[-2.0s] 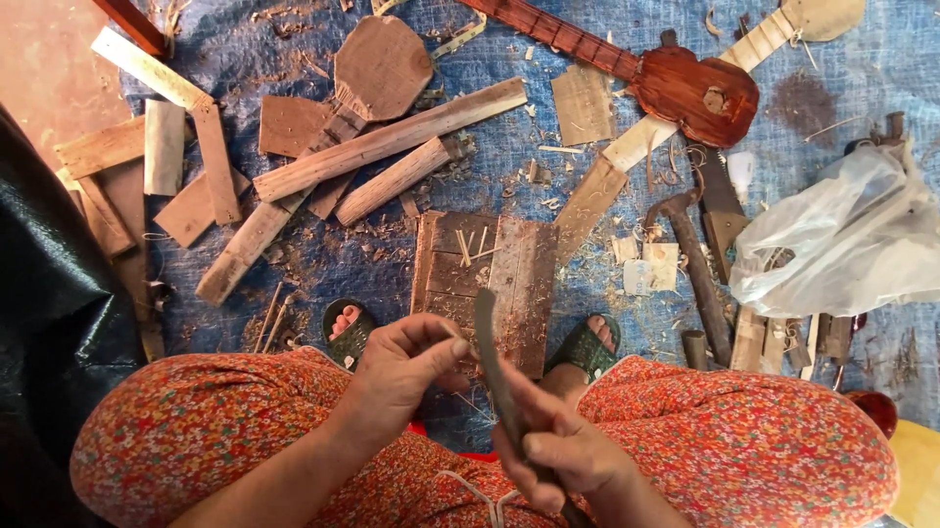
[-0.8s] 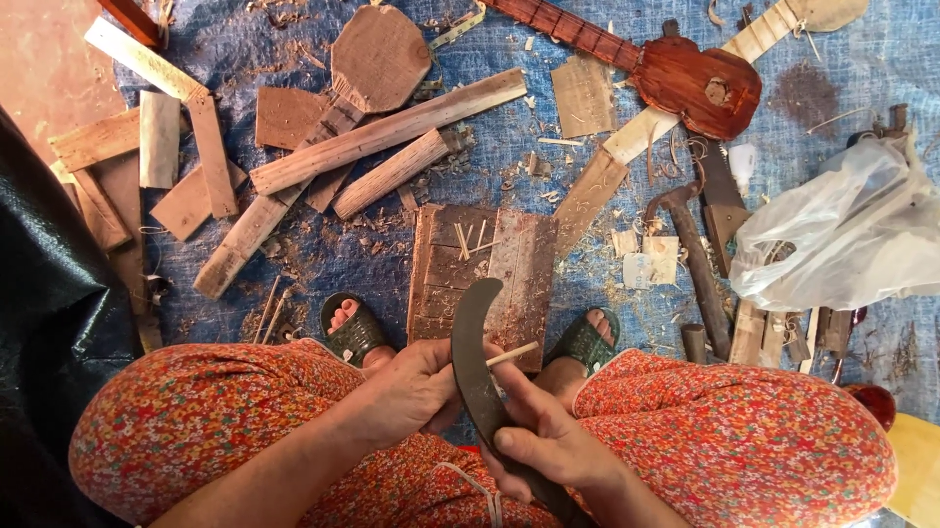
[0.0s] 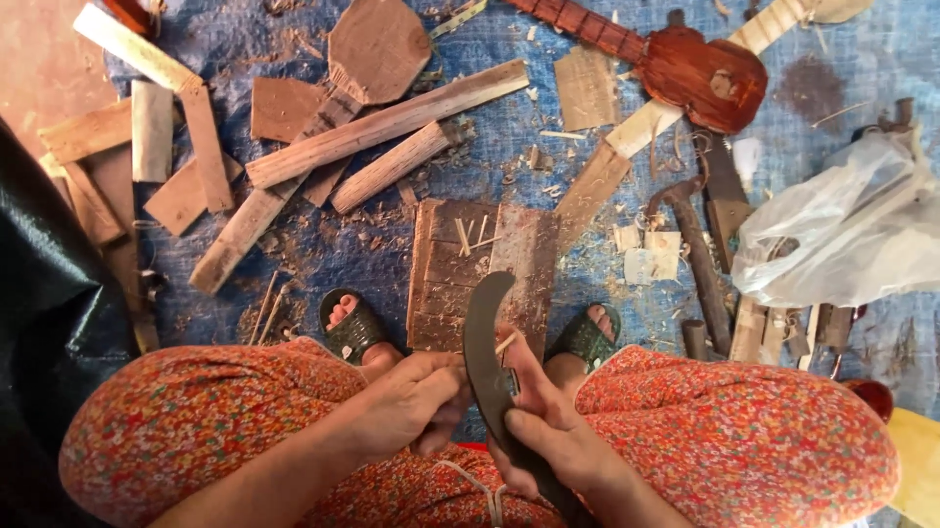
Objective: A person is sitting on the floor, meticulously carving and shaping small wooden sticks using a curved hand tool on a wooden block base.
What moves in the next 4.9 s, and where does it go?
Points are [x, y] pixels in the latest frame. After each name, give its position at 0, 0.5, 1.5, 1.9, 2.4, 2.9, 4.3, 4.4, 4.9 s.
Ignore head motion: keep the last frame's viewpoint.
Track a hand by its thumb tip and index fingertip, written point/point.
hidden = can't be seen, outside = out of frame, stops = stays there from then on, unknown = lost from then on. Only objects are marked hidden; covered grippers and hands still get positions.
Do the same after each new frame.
curved dark knife: [492, 393] [576, 369] [475, 402] [544, 366] [474, 397] [549, 359] [467, 409] [472, 402] [470, 400]
small thin wooden stick: [501, 348] [480, 367] [495, 360] [476, 356] [488, 353] [477, 373] [490, 368] stops
left hand: [467, 377]/[461, 405] [461, 385]/[442, 409] [467, 378]/[466, 401] [453, 376]/[451, 394] [465, 375]/[471, 401] [456, 390]/[440, 410] [468, 380]/[471, 419] [470, 379]/[464, 418] [467, 385]/[470, 413]
right hand: [503, 423]/[497, 329] [571, 377]/[563, 313] [494, 439]/[478, 344] [541, 380]/[532, 302] [489, 430]/[473, 344] [533, 391]/[527, 318] [488, 451]/[465, 357] [494, 439]/[469, 361] [490, 438]/[463, 365]

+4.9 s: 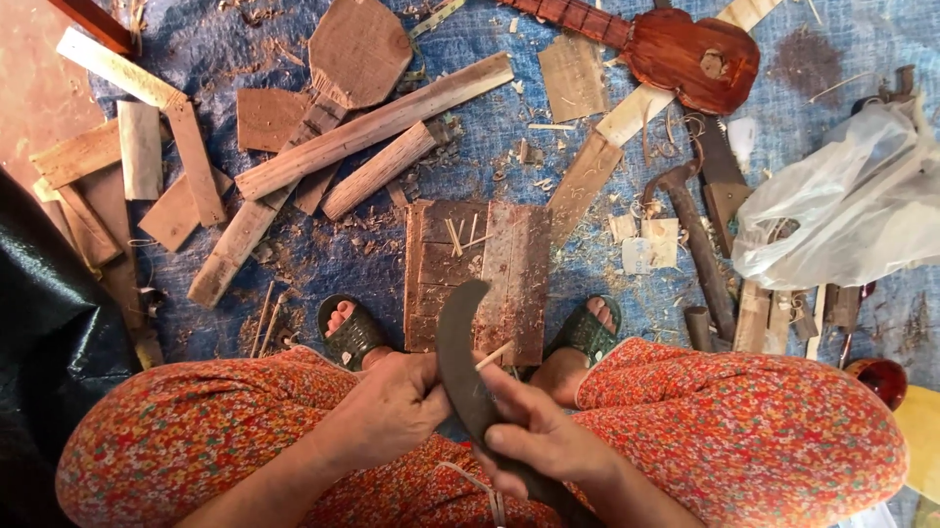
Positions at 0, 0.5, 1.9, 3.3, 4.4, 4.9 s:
curved dark knife: [468, 399] [512, 386] [475, 400] [509, 375] [457, 395] [464, 397]
small thin wooden stick: [488, 359] [468, 369] [486, 358] [456, 366] [471, 352] [475, 351]
left hand: [465, 383]/[470, 411] [448, 391]/[452, 406] [470, 381]/[491, 372] [427, 386]/[432, 403] [443, 388]/[444, 390] [452, 385]/[459, 360]
right hand: [490, 437]/[461, 363] [527, 415]/[517, 341] [491, 435]/[476, 344] [504, 403]/[490, 322] [475, 420]/[451, 344] [481, 430]/[456, 344]

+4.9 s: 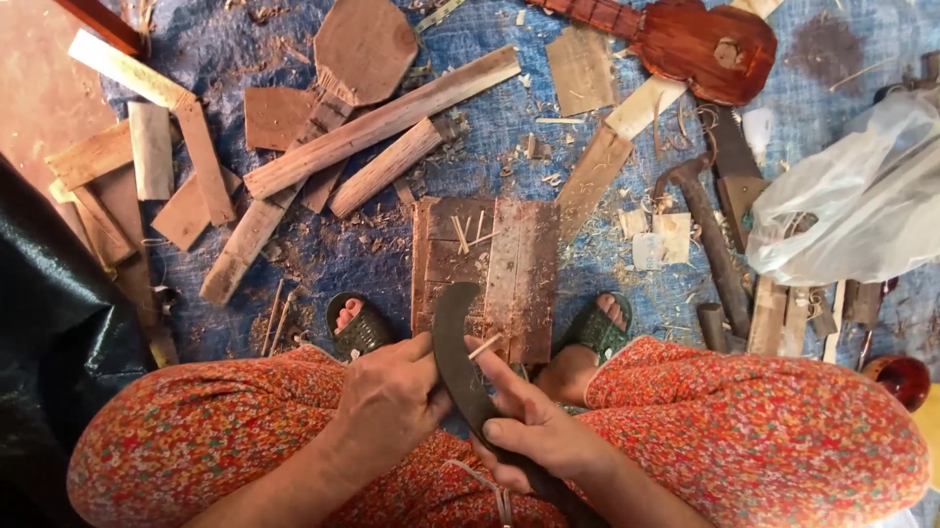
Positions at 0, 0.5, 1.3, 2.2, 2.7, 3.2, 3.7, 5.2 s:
curved dark knife: [468, 396] [511, 388] [508, 389] [490, 393] [471, 401] [497, 396] [469, 405] [473, 405]
small thin wooden stick: [479, 349] [471, 365] [470, 335] [473, 361] [490, 364] [469, 374] [487, 363] [493, 367]
left hand: [456, 384]/[463, 359] [454, 381]/[453, 397] [458, 341]/[470, 316] [456, 373]/[463, 388] [465, 377]/[475, 388] [457, 387]/[460, 402] [456, 387]/[471, 389] [466, 387]/[454, 423]
right hand: [485, 430]/[460, 342] [522, 425]/[500, 328] [515, 428]/[497, 322] [515, 430]/[499, 332] [490, 441]/[460, 362] [517, 432]/[501, 339] [497, 443]/[485, 344] [497, 444]/[473, 355]

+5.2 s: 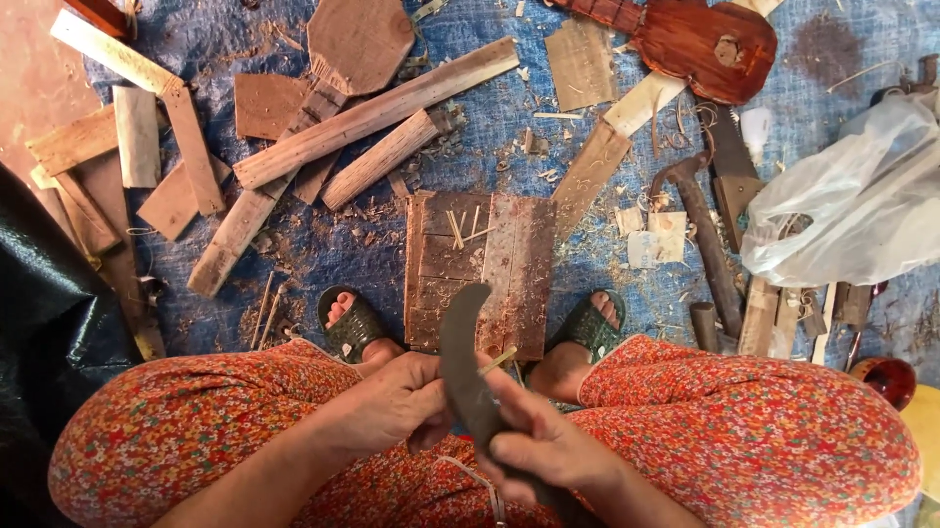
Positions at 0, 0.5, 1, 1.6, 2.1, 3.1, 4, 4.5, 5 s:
curved dark knife: [472, 402] [483, 383] [470, 379] [870, 419] [848, 374] [836, 367] [523, 401] [516, 380] [520, 382]
small thin wooden stick: [492, 364] [499, 343] [487, 333] [462, 236] hidden hidden [456, 218] stops
small thin wooden stick: [476, 235] [476, 235] [476, 235] [476, 235] [473, 225] [468, 207] [572, 377] [487, 391] [481, 384]
left hand: [465, 383]/[452, 419] [465, 375]/[451, 412] [446, 383]/[438, 400] [468, 248]/[458, 256] [465, 224]/[460, 225] [456, 217]/[452, 210] [522, 370]/[519, 385] [481, 391]/[485, 414] [466, 391]/[465, 413]
right hand: [496, 442]/[472, 351] [505, 417]/[486, 333] [497, 405]/[477, 333] [861, 456]/[887, 337] [823, 434]/[841, 329] [810, 421]/[840, 323] [548, 425]/[539, 330] [548, 400]/[521, 341] [541, 396]/[520, 334]

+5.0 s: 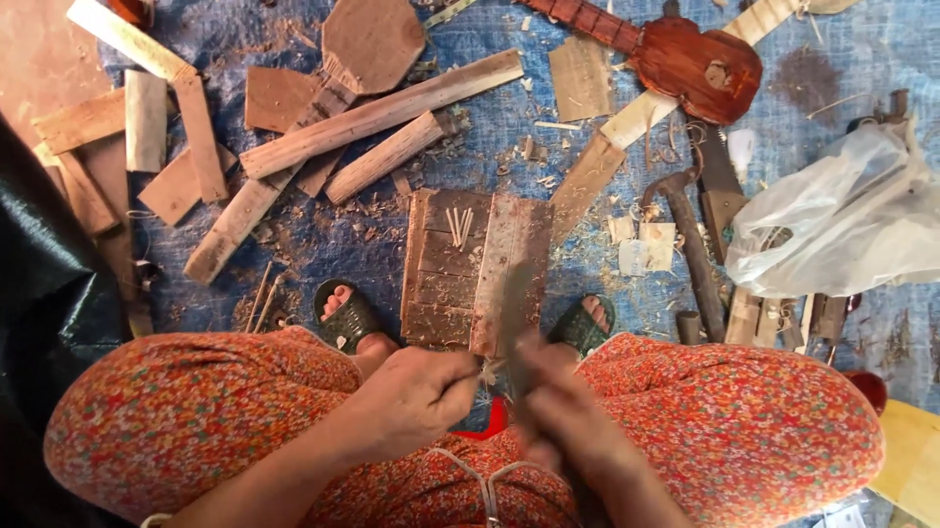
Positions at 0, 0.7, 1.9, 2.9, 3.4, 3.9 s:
curved dark knife: [519, 378] [589, 365] [490, 401] [491, 403] [489, 404] [568, 378]
small thin wooden stick: [485, 373] [499, 386] [515, 365] [513, 369] [506, 362] [501, 389]
left hand: [467, 384]/[465, 406] [474, 394]/[446, 420] [482, 386]/[490, 407] [478, 383]/[497, 391] [483, 374]/[481, 422] [479, 400]/[444, 423]
right hand: [539, 392]/[519, 334] [577, 373]/[573, 319] [508, 435]/[496, 354] [517, 428]/[502, 355] [505, 434]/[479, 362] [558, 397]/[550, 336]

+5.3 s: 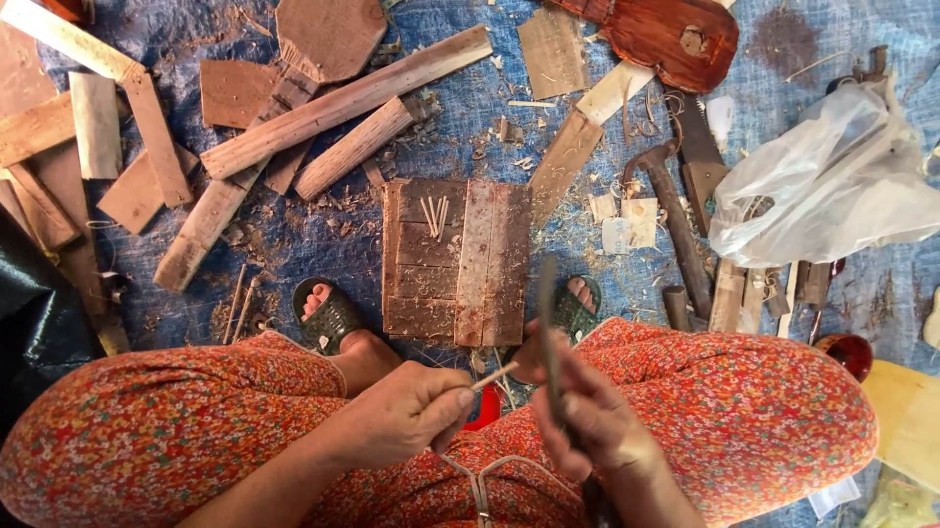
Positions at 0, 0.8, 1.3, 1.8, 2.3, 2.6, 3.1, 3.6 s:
curved dark knife: [555, 381] [492, 392] [469, 401] [470, 399] [481, 395] [466, 401] stops
small thin wooden stick: [491, 378] [490, 368] [489, 362] [488, 359] [491, 351] [481, 358] [483, 357] [488, 371]
left hand: [470, 397]/[450, 429] [469, 382]/[501, 348] [470, 381]/[461, 411] [459, 382]/[476, 392] [461, 376]/[456, 414] [462, 374]/[462, 412] [466, 377]/[454, 416] [464, 375]/[478, 405]
right hand: [565, 402]/[534, 328] [506, 419]/[492, 333] [489, 433]/[462, 356] [495, 420]/[466, 355] [500, 427]/[493, 339] [491, 430]/[464, 355] [493, 432]/[463, 359] [491, 439]/[464, 354]

